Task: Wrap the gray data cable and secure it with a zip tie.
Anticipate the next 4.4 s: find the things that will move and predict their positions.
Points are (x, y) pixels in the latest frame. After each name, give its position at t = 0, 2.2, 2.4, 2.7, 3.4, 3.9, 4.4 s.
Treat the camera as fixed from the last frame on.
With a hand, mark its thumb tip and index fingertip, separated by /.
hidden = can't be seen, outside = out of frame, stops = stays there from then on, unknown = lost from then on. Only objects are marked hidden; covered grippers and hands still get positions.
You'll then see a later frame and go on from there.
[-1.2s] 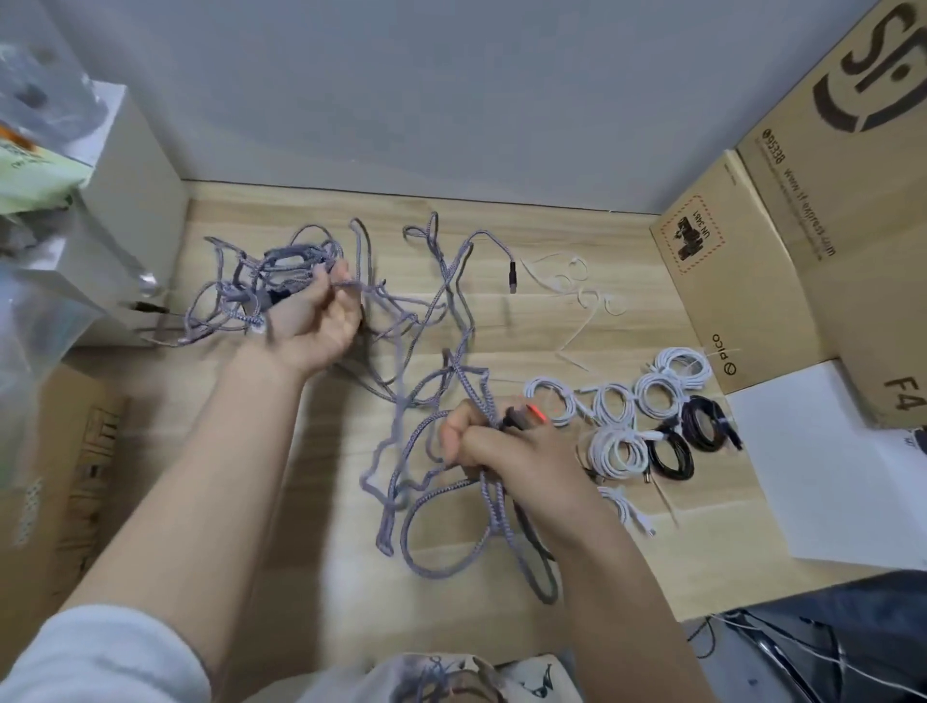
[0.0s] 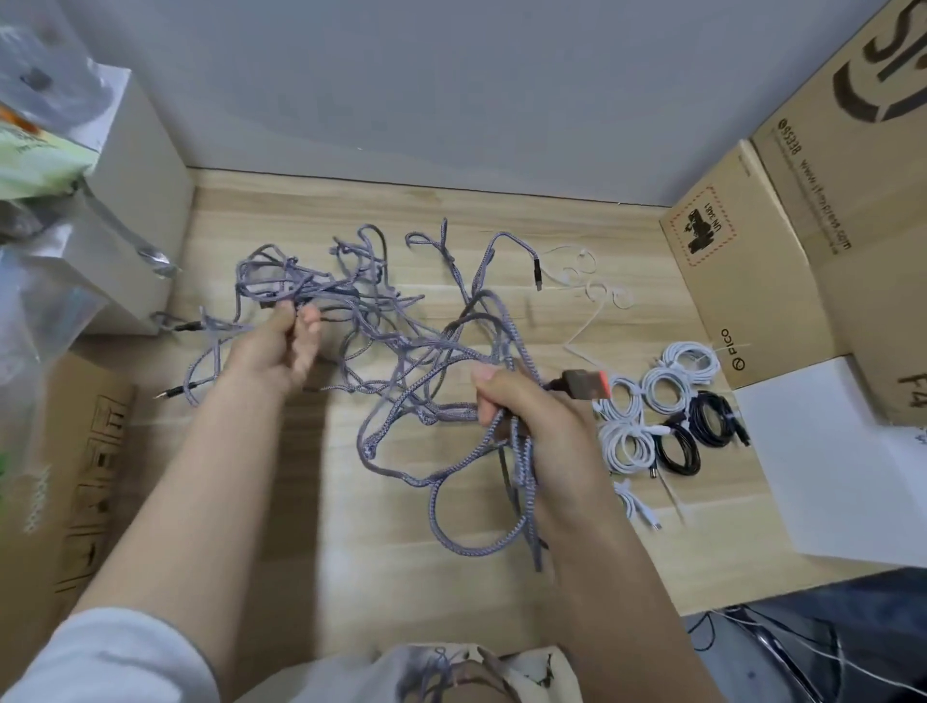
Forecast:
gray braided data cable: (463, 428) (449, 433) (444, 441) (453, 445) (455, 419) (464, 443) (525, 412)
tangled bunch of gray cables: (311, 297) hidden (351, 353) (379, 327) (358, 333) (343, 279) (343, 279)
right hand: (463, 367)/(501, 430) (424, 370)/(407, 385) (418, 369)/(424, 418) (424, 381)/(455, 438) (448, 368)/(483, 402) (429, 390)/(434, 358) (539, 363)/(548, 394)

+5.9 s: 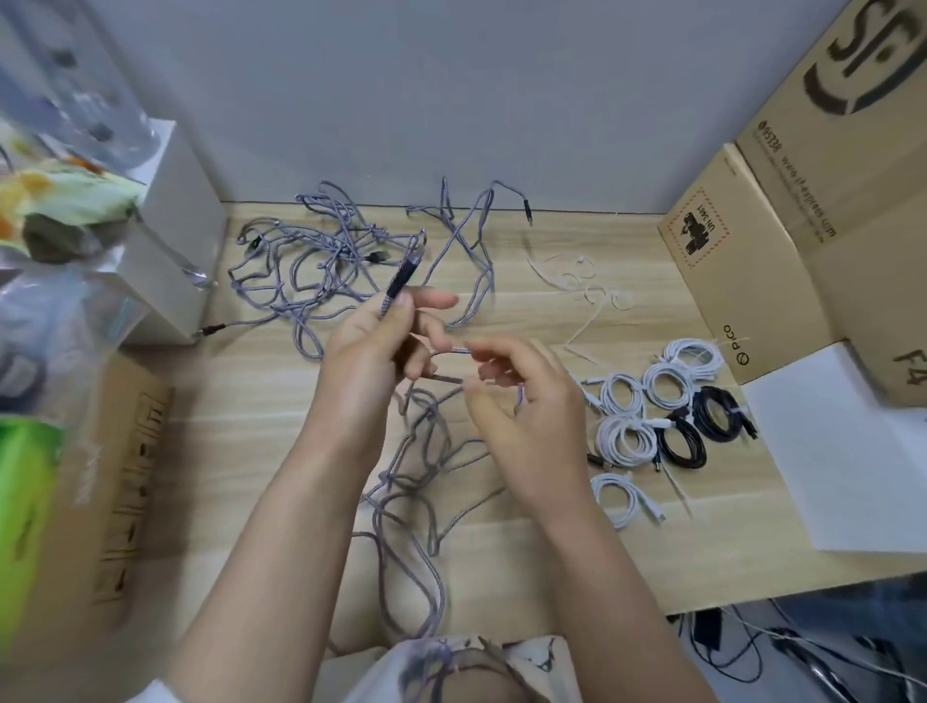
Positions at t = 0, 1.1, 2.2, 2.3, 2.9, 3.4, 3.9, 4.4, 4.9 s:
gray braided data cable: (413, 464) (424, 481) (421, 494) (420, 493) (436, 505) (418, 499) (419, 498) (447, 506) (431, 497)
left hand: (411, 288)/(453, 301) (496, 362)/(424, 400) (454, 323)/(466, 300) (465, 355)/(481, 327) (485, 324)/(469, 376) (414, 275)/(453, 257) (465, 344)/(478, 357) (489, 354)/(476, 407) (446, 264)/(500, 234)
right hand: (469, 381)/(456, 348) (549, 326)/(550, 383) (437, 410)/(441, 433) (446, 405)/(442, 399) (510, 333)/(477, 341) (426, 403)/(426, 453) (436, 395)/(440, 441) (512, 341)/(513, 369) (441, 393)/(455, 429)

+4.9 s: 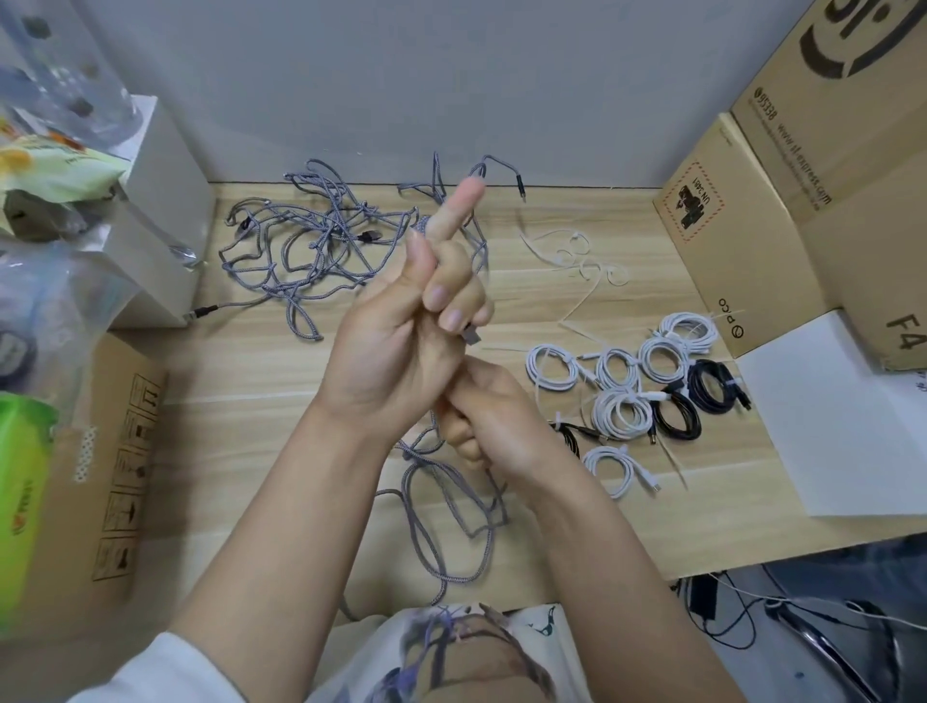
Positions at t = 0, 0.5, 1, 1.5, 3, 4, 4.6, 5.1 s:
gray braided data cable: (427, 464) (433, 435) (444, 459) (444, 459) (467, 284) (469, 350) (463, 278) (399, 259)
left hand: (437, 228)/(490, 197) (471, 295)/(493, 290) (506, 328)/(479, 378) (451, 236)/(517, 226) (456, 255)/(476, 301) (474, 298)/(482, 380) (439, 238)/(454, 276) (429, 262)/(439, 257)
right hand: (435, 365)/(450, 398) (453, 365)/(460, 398) (520, 298)/(522, 320) (468, 319)/(460, 367) (510, 301)/(489, 342) (477, 331)/(507, 375) (503, 315)/(504, 379) (419, 398)/(448, 440)

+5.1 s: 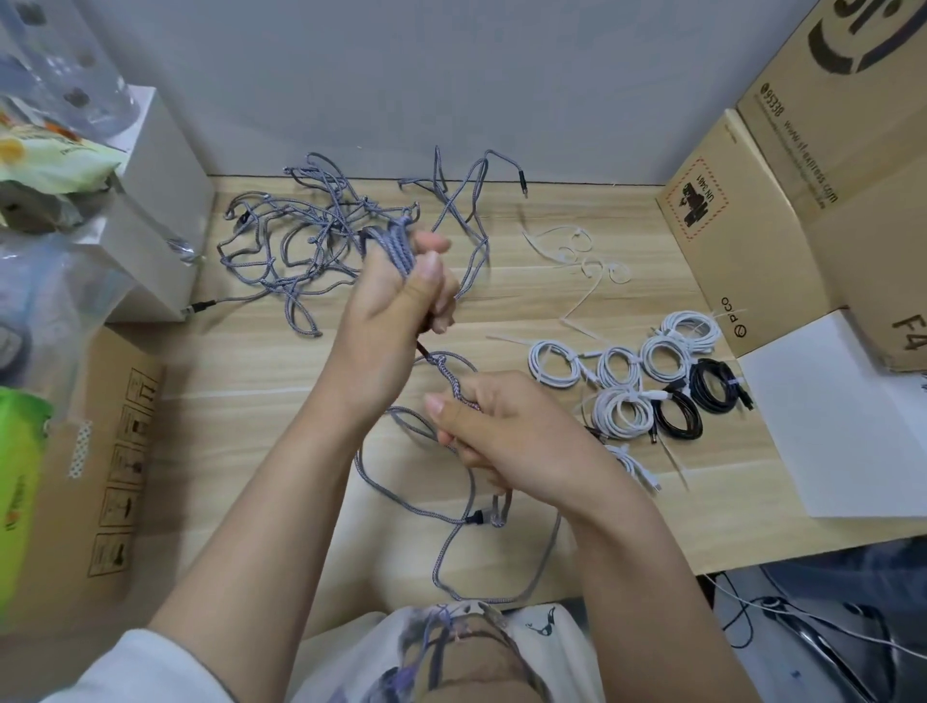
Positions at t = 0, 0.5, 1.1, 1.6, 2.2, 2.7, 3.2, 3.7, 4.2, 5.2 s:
gray braided data cable: (398, 254) (455, 361) (428, 317) (434, 326) (422, 255) (442, 279) (451, 303) (438, 293) (441, 282) (453, 358)
left hand: (429, 258)/(440, 253) (507, 383)/(454, 402) (476, 341)/(419, 347) (466, 339)/(415, 357) (422, 225)/(459, 247) (476, 293)/(479, 269) (489, 310)/(493, 326) (478, 292)/(465, 302) (501, 289)/(498, 291) (489, 384)/(430, 404)
right hand: (418, 396)/(447, 439) (494, 390)/(509, 356) (553, 313)/(563, 315) (585, 313)/(571, 322) (467, 387)/(502, 393) (457, 452)/(466, 432) (480, 382)/(471, 375) (481, 324)/(493, 385) (439, 379)/(435, 393) (596, 272)/(596, 361)

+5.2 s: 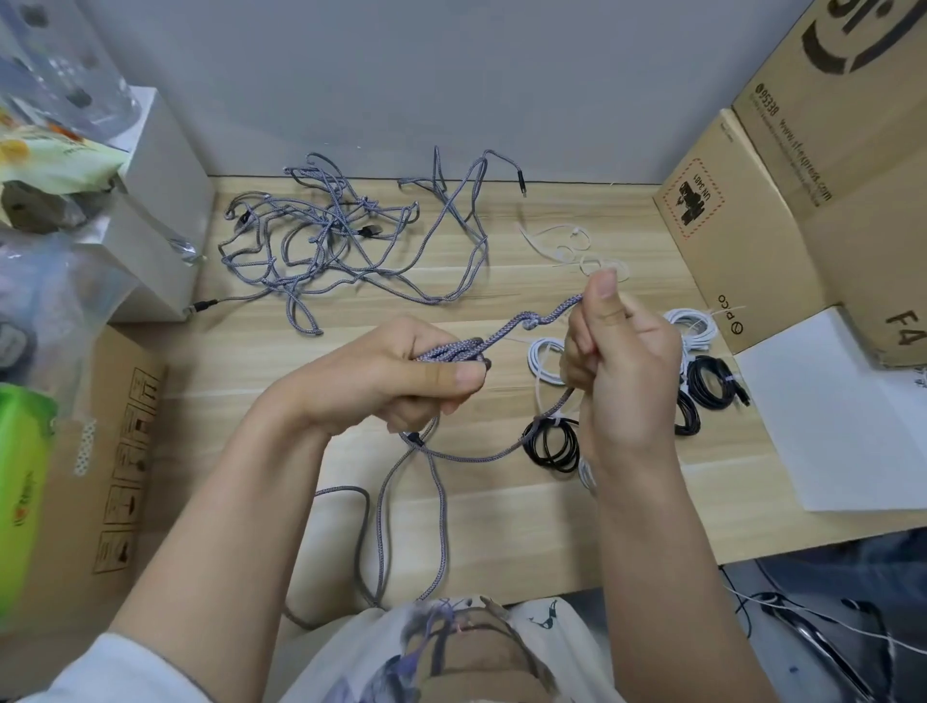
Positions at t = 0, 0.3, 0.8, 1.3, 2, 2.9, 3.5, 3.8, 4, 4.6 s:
gray braided data cable: (456, 352) (464, 282) (442, 290) (473, 301) (455, 269) (444, 250) (388, 237) (372, 259) (431, 308) (429, 234)
left hand: (492, 377)/(434, 398) (452, 264)/(454, 313) (455, 255)/(476, 249) (495, 328)/(503, 319) (485, 272)/(492, 275) (481, 263)/(498, 250) (417, 240)/(433, 223) (395, 272)/(411, 262) (444, 299)/(442, 340) (410, 198)/(436, 223)
right hand: (596, 267)/(597, 355) (541, 282)/(538, 349) (440, 400)/(450, 438) (508, 334)/(497, 392) (461, 342)/(471, 372) (466, 323)/(468, 372) (406, 405)/(369, 412) (484, 304)/(497, 356) (562, 260)/(560, 334) (491, 304)/(480, 364)

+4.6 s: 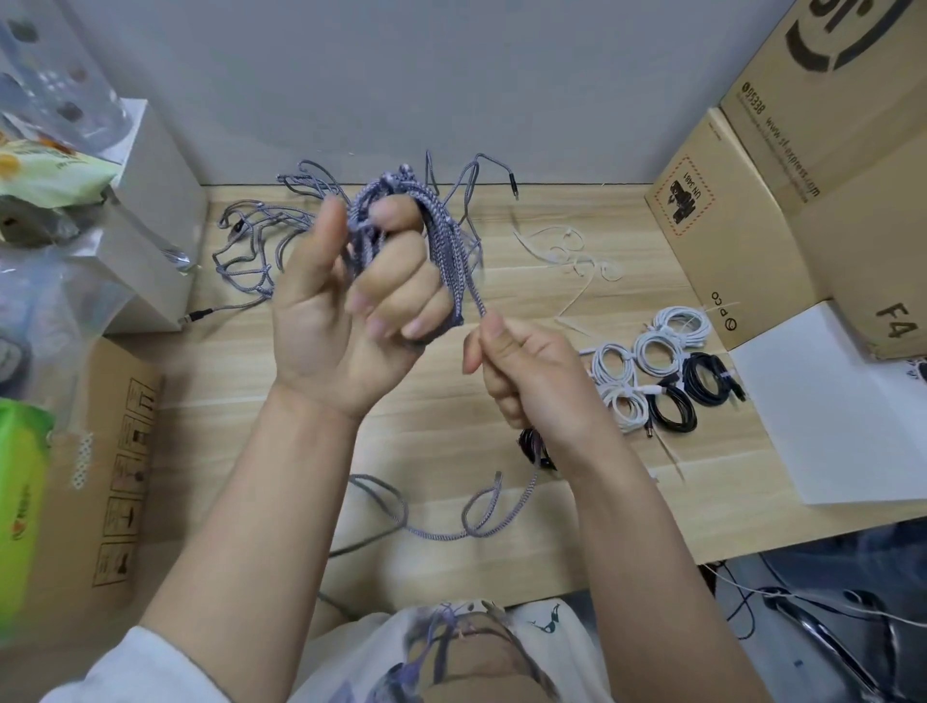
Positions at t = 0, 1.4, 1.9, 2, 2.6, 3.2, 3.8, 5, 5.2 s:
gray braided data cable: (420, 239) (459, 347) (424, 262) (402, 269) (379, 278) (414, 274) (393, 288) (452, 322) (458, 382)
left hand: (398, 204)/(425, 229) (496, 376)/(439, 394) (395, 196)/(430, 232) (383, 184)/(409, 207) (337, 217)/(357, 216) (451, 273)/(454, 293) (365, 253)/(421, 334) (467, 307)/(469, 363) (476, 329)/(486, 418)
right hand: (484, 307)/(474, 366) (484, 332)/(511, 350) (443, 378)/(469, 413) (437, 404)/(466, 417) (481, 334)/(448, 327) (464, 360)/(458, 385) (547, 279)/(544, 334) (459, 351)/(468, 387) (481, 345)/(503, 371)

